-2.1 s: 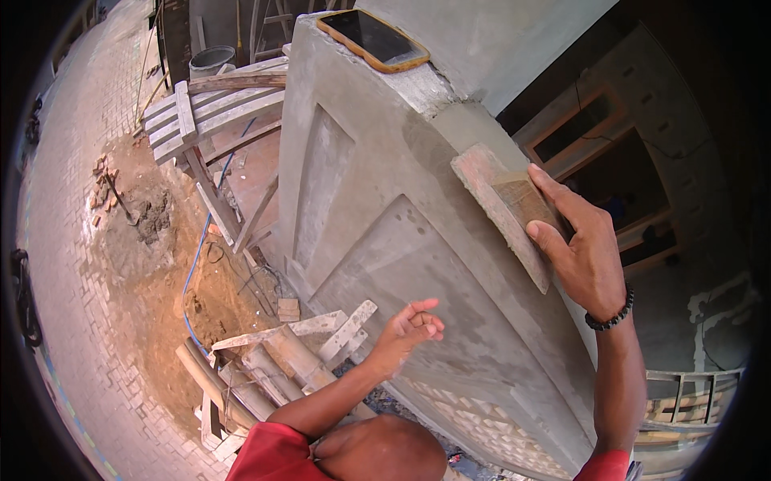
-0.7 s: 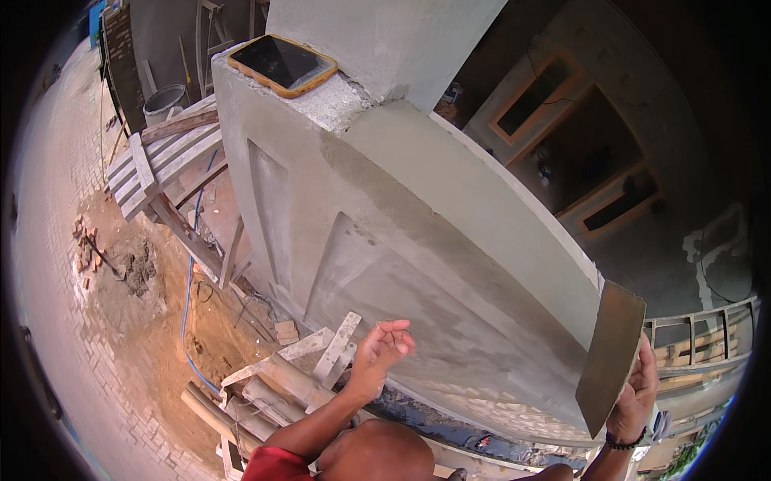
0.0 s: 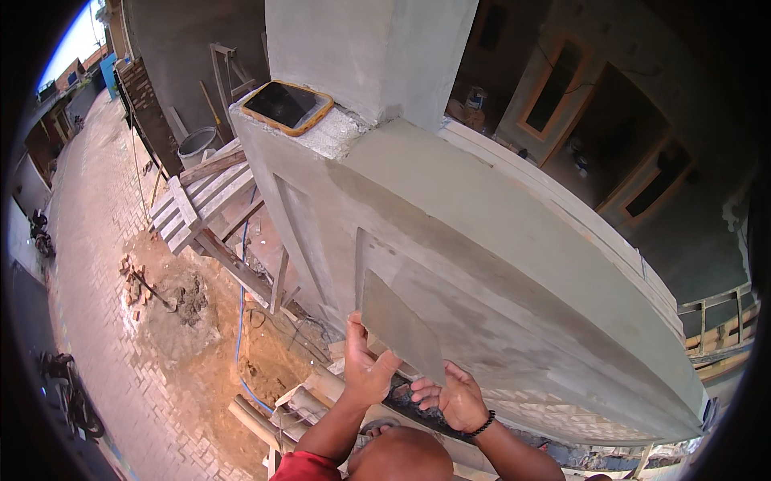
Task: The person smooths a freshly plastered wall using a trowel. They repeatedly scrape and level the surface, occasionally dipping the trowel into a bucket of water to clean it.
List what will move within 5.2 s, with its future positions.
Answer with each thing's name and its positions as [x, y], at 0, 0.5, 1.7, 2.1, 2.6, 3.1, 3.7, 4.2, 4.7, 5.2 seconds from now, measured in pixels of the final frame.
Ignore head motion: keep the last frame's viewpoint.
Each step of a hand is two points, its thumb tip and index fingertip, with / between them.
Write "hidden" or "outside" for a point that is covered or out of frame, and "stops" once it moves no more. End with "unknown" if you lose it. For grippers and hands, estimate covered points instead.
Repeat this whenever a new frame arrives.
rectangular plastering trowel with wooden handle: [401, 327] [416, 225] [347, 260] [371, 263] [402, 283] [432, 303] [447, 294] [470, 304] [493, 296] [514, 306]
left hand: [399, 346]/[377, 310] [419, 250]/[414, 216] [353, 268]/[341, 236] [370, 276]/[361, 242] [403, 297]/[399, 264] [429, 319]/[433, 286] [451, 313]/[458, 279] [467, 327]/[481, 297] [488, 320]/[515, 290] [500, 328]/[538, 304]
right hand: [441, 370]/[426, 365] [439, 402]/[433, 394] [432, 406]/[425, 398] [427, 410]/[421, 401] [427, 412]/[419, 403] [421, 418]/[415, 409] [426, 417]/[419, 408] [425, 417]/[419, 407] [429, 416]/[421, 406] [430, 412]/[423, 405]

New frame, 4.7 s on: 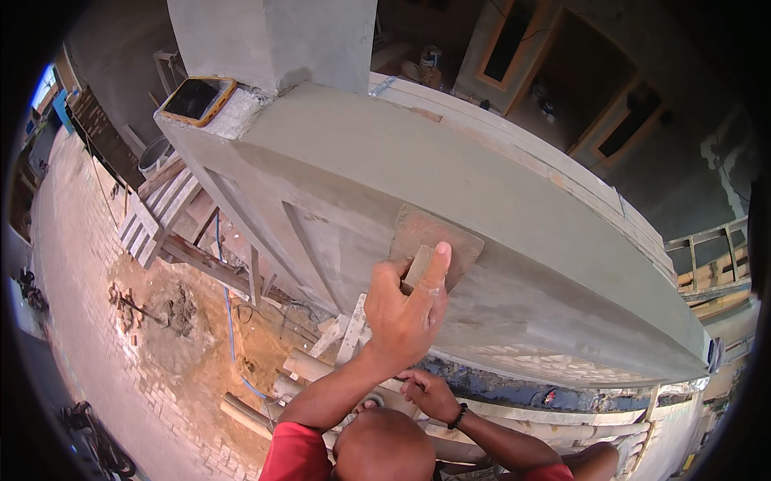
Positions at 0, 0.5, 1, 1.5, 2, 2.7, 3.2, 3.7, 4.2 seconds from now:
rectangular plastering trowel with wooden handle: [432, 253] [461, 260] [414, 328] [438, 352] [371, 133] [487, 210] [702, 309] [530, 319] [520, 306]
left hand: [436, 279]/[452, 243] [453, 286]/[486, 256] [420, 338]/[405, 301] [409, 360]/[426, 310] [406, 329]/[409, 286] [389, 319]/[390, 286] [377, 317]/[381, 293] [394, 327]/[402, 307] [389, 329]/[393, 310]
right hand: [408, 386]/[398, 377] [408, 382]/[401, 375] [414, 377]/[408, 370] [462, 344]/[427, 342] [415, 153]/[404, 77] [531, 234]/[514, 175] [688, 347]/[708, 298] [530, 341]/[538, 314] [530, 328]/[520, 294]

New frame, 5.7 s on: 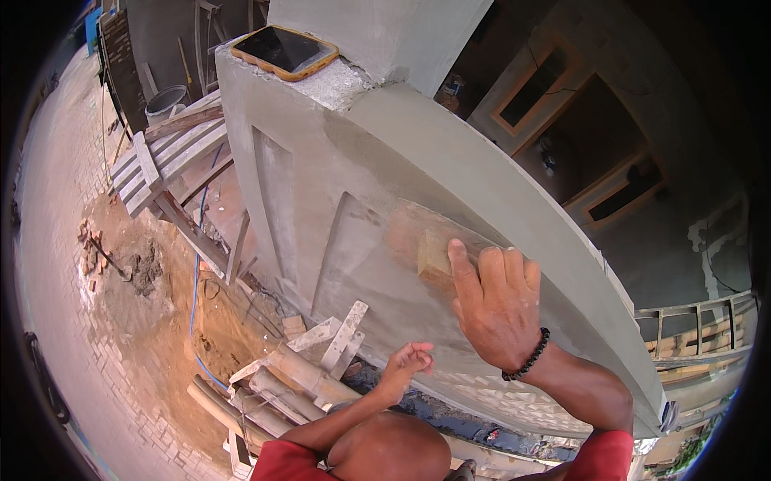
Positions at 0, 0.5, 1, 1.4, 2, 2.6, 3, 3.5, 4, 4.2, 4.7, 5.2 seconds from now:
rectangular plastering trowel with wooden handle: [448, 255] [424, 207] [388, 224] [385, 195] [424, 202] [519, 234] [640, 346] [542, 302] [501, 280] [492, 292] [504, 285] [527, 354]
left hand: [426, 357]/[430, 347] [428, 361]/[431, 353] [436, 367]/[441, 358] [435, 366]/[438, 357] [423, 364]/[426, 354] [426, 370]/[429, 361] [421, 369]/[423, 361] [430, 376]/[433, 369] [431, 378]/[434, 370] [432, 380]/[436, 371] [421, 379]/[423, 371] [422, 388]/[425, 380]
right hand: [470, 290]/[459, 241] [446, 239]/[440, 197] [393, 249]/[384, 213] [396, 222]/[386, 183] [467, 247]/[449, 141] [546, 258]/[536, 190] [647, 375]/[661, 327] [546, 342]/[555, 306] [513, 317]/[508, 275] [495, 328]/[491, 286] [504, 323]/[502, 282] [528, 377]/[522, 351]

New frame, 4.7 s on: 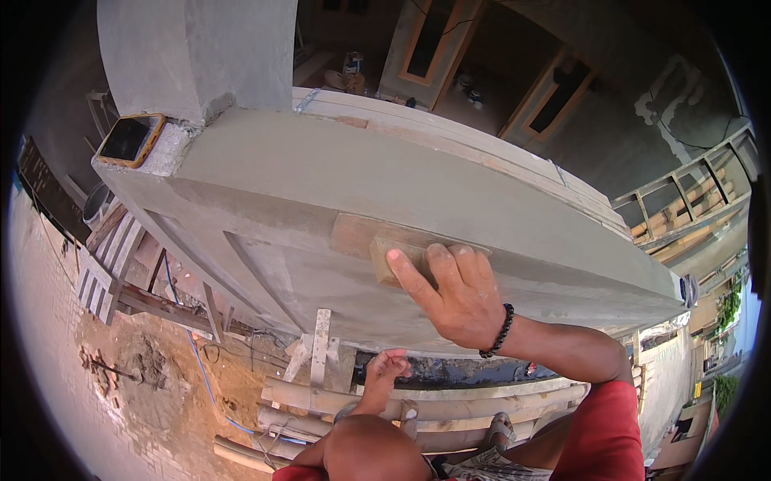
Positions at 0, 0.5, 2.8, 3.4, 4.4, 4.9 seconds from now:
rectangular plastering trowel with wooden handle: [407, 253] [482, 307] [579, 260] [558, 297] [549, 301] [575, 308]
left hand: [403, 362]/[404, 353] [408, 369]/[410, 360] [445, 307]/[374, 252] [447, 306]/[377, 245] [424, 317]/[373, 249] [405, 313]/[352, 247]
right hand: [428, 290]/[399, 253] [496, 329]/[472, 307] [599, 273]/[585, 237] [564, 318]/[569, 301] [552, 318]/[546, 303] [574, 328]/[579, 312]

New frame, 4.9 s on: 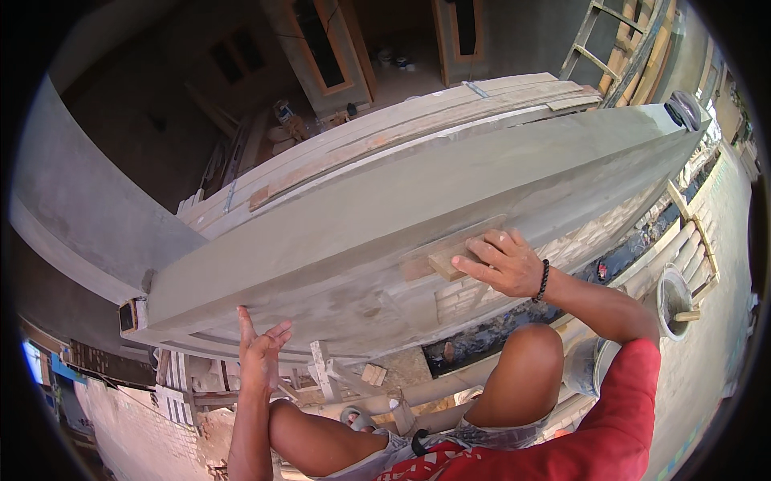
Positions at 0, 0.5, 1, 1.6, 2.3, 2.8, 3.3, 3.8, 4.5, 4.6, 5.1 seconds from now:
rectangular plastering trowel with wooden handle: [457, 253] [473, 227] [459, 313] [667, 323] [636, 372] [674, 369] [667, 305] [660, 303] [655, 308] [653, 307] [680, 308]
left hand: [272, 340]/[244, 310] [283, 329]/[246, 306] [291, 320]/[253, 302] [246, 320]/[229, 301] [240, 321]/[227, 303] [258, 320]/[247, 302] [289, 278]/[272, 259] [298, 268]/[275, 249] [302, 263]/[271, 242] [299, 264]/[267, 243] [285, 286]/[246, 269]
right hand: [479, 270]/[457, 258] [495, 239]/[479, 227] [486, 309]/[461, 295] [680, 316]/[676, 308] [643, 366]/[640, 363] [686, 369]/[682, 363] [677, 309]/[675, 309] [668, 306]/[667, 302] [663, 310]/[662, 306] [662, 309]/[660, 305] [688, 314]/[684, 307]

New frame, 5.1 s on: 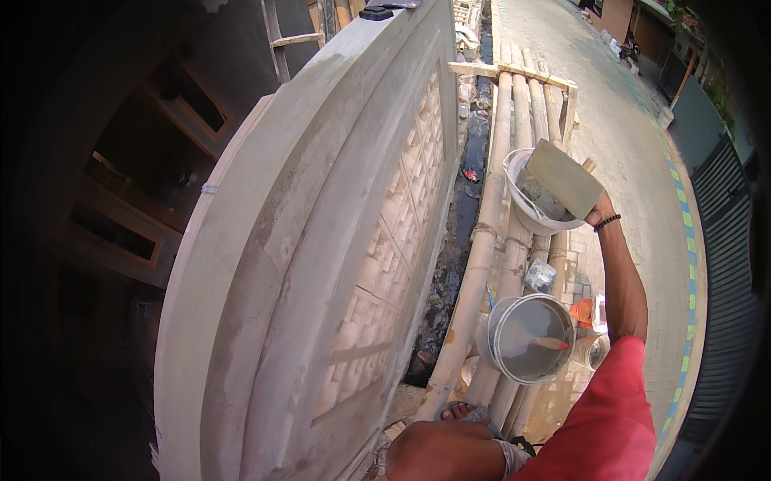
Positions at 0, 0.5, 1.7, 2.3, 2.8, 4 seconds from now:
rectangular plastering trowel with wooden handle: [565, 179] [344, 407] outside outside outside outside
right hand: [581, 176]/[569, 172] [349, 430]/[314, 370] outside outside outside outside

